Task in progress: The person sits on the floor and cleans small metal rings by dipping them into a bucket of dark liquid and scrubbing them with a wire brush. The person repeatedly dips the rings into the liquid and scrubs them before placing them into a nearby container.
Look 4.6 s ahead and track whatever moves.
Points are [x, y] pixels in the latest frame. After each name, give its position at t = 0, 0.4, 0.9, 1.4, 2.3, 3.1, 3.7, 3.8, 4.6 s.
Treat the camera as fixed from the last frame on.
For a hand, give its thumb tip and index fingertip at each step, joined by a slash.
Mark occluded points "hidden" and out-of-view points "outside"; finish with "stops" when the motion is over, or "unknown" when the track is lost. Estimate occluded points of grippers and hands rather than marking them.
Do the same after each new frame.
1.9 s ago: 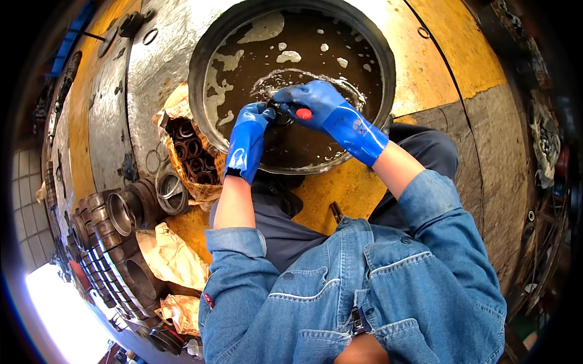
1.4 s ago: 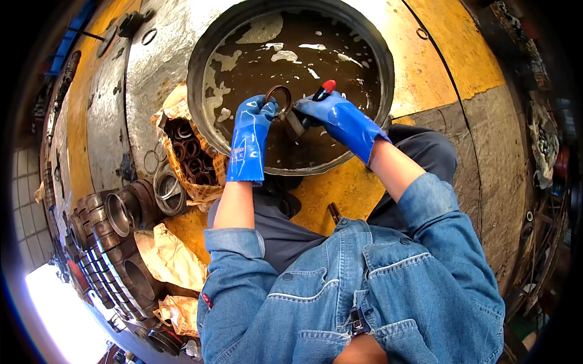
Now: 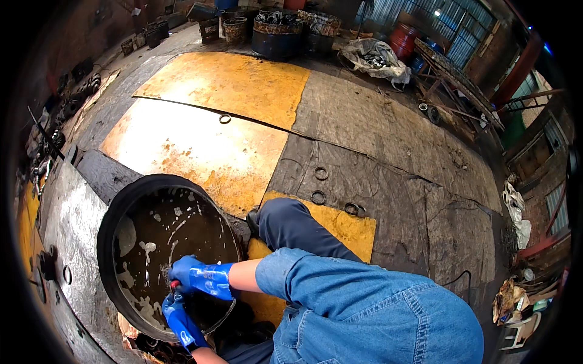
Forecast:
paintbrush with red-tipped black handle: [174, 285] [179, 284] [197, 258] [178, 271] [204, 249] [190, 268] [193, 265] [193, 263] [194, 251]
reddish-brown metal ring: hidden [174, 293] [180, 285] [181, 283] [175, 281] [179, 280] [174, 275] [175, 273] [178, 288]
left hand: [179, 293]/[181, 286] [179, 291]/[180, 288] [177, 287]/[180, 287] [178, 286]/[180, 285] [179, 284]/[175, 283] [177, 281]/[179, 283] [170, 281]/[173, 276] [172, 280]/[174, 276] [174, 288]/[177, 285]
right hand: [183, 286]/[179, 279] [172, 288]/[171, 283] [191, 268]/[194, 265] [175, 277]/[170, 273] [200, 260]/[205, 257] [186, 273]/[191, 272] [187, 273]/[192, 272] [187, 270]/[192, 270] [191, 261]/[192, 257]

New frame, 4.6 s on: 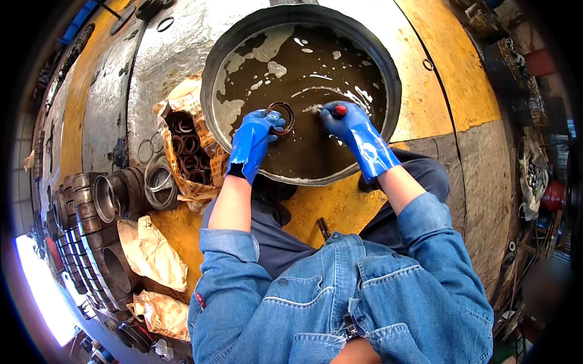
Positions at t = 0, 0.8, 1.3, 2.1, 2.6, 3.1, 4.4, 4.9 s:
paintbrush with red-tipped black handle: [332, 111] [317, 117] [309, 115] [322, 117] [298, 139] [310, 121] [313, 112] [318, 107]
reddish-brown metal ring: [279, 118] [278, 114] [281, 113] [295, 107] [286, 126] [280, 109] [294, 132] [281, 120]
left hand: [278, 114]/[281, 115] [277, 109]/[277, 113] [279, 109]/[278, 115] [284, 107]/[292, 108] [278, 110]/[286, 116] [270, 110]/[278, 108] [301, 130]/[300, 126] [280, 128]/[276, 121]
right hand: [320, 114]/[322, 112] [309, 110]/[309, 116] [301, 117]/[301, 115] [308, 112]/[309, 118] [302, 136]/[297, 121] [305, 120]/[302, 117] [308, 110]/[306, 109] [315, 99]/[311, 107]

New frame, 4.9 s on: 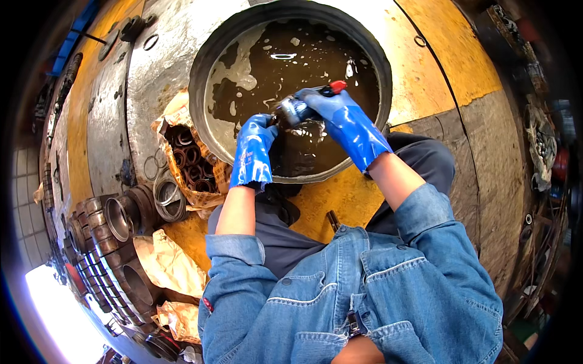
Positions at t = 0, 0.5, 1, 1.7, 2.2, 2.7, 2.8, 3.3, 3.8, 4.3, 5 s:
paintbrush with red-tipped black handle: [308, 101] [322, 112] [308, 105] [340, 129] [350, 129] [335, 136] [332, 139] [322, 143] [321, 139] [329, 136] [329, 130]
reddish-brown metal ring: [276, 119] [277, 112] [284, 109] [252, 90] hidden hidden hidden hidden hidden hidden hidden
left hand: [276, 127]/[271, 121] [274, 114]/[274, 111] [281, 111]/[275, 106] [255, 94]/[253, 89] [216, 104]/[200, 100] [298, 125]/[287, 110] [284, 132]/[272, 109] [245, 151]/[243, 139] [281, 155]/[276, 151] [296, 153]/[293, 148] [278, 128]/[280, 125]
right hand: [303, 94]/[301, 102] [318, 102]/[317, 108] [293, 111]/[300, 111] [336, 126]/[337, 121] [336, 128]/[336, 122] [332, 132]/[334, 129] [329, 134]/[331, 133] [325, 141]/[327, 137] [325, 140]/[326, 135] [327, 136]/[330, 133] [325, 131]/[327, 128]

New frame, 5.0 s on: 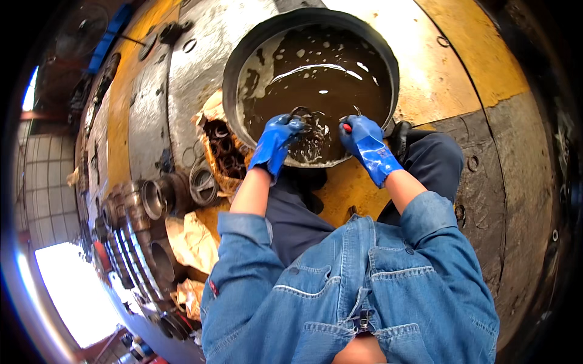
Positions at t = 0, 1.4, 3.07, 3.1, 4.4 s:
paintbrush with red-tipped black handle: [346, 126] [323, 100] [318, 95] [320, 96] [335, 110]
black metal ring: [301, 119] [296, 118] [293, 109] stops
left hand: [300, 123]/[302, 120] [297, 119]/[298, 116] [289, 112]/[290, 112] [289, 112]/[290, 112] [284, 111]/[292, 110]
right hand: [342, 127]/[345, 124] [316, 99]/[318, 104] [312, 88]/[311, 96] [314, 89]/[312, 97] [326, 112]/[326, 109]

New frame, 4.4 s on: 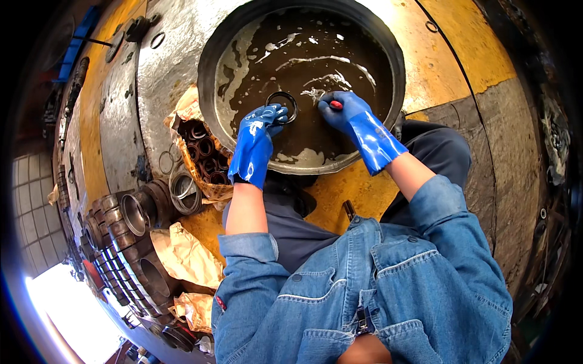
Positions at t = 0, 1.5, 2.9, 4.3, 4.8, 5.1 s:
paintbrush with red-tipped black handle: [331, 104] [319, 107] [297, 97] [327, 105] [307, 111] [343, 97]
black metal ring: [281, 107] [297, 94] [281, 109] [283, 104] [285, 99] [286, 99]
left hand: [273, 108]/[282, 105] [283, 98]/[287, 94] [280, 103]/[284, 104] [281, 103]/[277, 102] [287, 104]/[285, 102] [285, 110]/[286, 105]
right hand: [321, 106]/[320, 102] [301, 101]/[313, 111] [293, 100]/[290, 92] [318, 102]/[321, 104] [302, 110]/[304, 106] [330, 99]/[332, 98]

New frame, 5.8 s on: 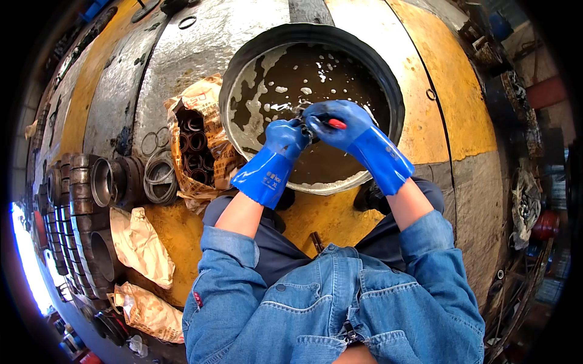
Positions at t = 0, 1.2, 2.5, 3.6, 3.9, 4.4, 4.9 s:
paintbrush with red-tipped black handle: [321, 122] [382, 147] hidden hidden hidden hidden hidden
left hand: [304, 134]/[304, 129] [279, 102]/[273, 98] [336, 80]/[331, 79] [327, 173]/[320, 166] [318, 112]/[308, 89] [313, 70]/[309, 72] [327, 121]/[320, 119]
right hand: [312, 126]/[306, 117] [372, 140]/[372, 134] unknown

